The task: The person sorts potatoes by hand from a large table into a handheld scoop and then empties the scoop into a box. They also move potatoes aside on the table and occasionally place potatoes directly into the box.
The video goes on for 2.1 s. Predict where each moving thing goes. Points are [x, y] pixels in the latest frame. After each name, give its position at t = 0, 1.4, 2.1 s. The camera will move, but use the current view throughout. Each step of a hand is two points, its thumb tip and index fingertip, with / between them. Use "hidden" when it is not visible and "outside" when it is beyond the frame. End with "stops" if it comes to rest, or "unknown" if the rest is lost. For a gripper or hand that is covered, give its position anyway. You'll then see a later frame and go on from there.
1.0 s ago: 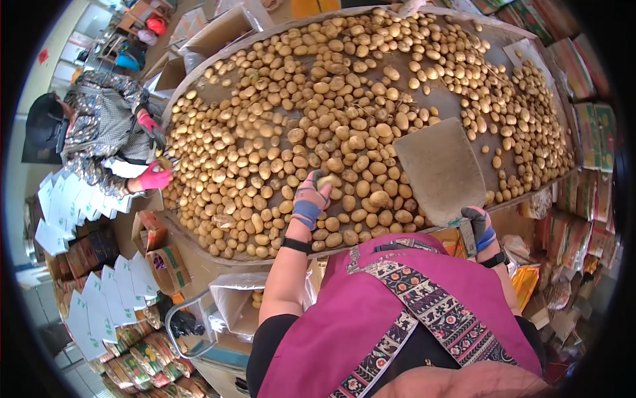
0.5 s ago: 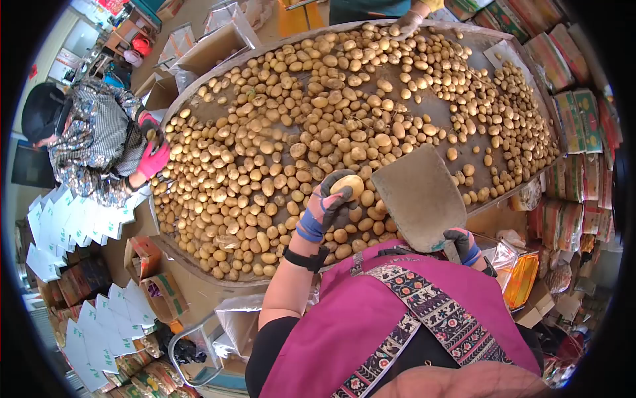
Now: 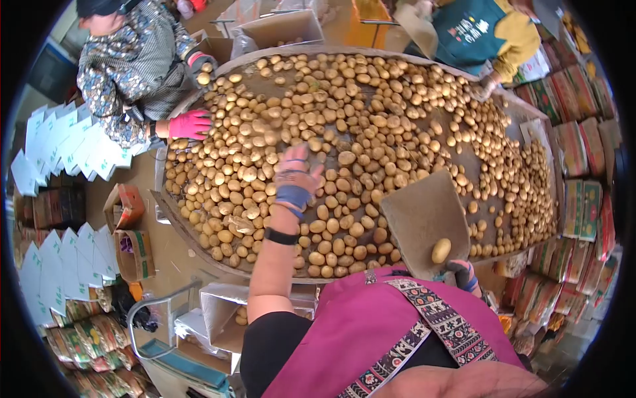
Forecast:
metal scoop: [425, 223] [412, 207] [454, 207]
large oval potato: [441, 251] [427, 227] [456, 229]
left hand: [322, 169]/[308, 146] [279, 185]/[264, 172] [298, 221]/[295, 199]
right hand: [448, 266]/[446, 263] [443, 234]/[440, 233] [468, 246]/[466, 245]

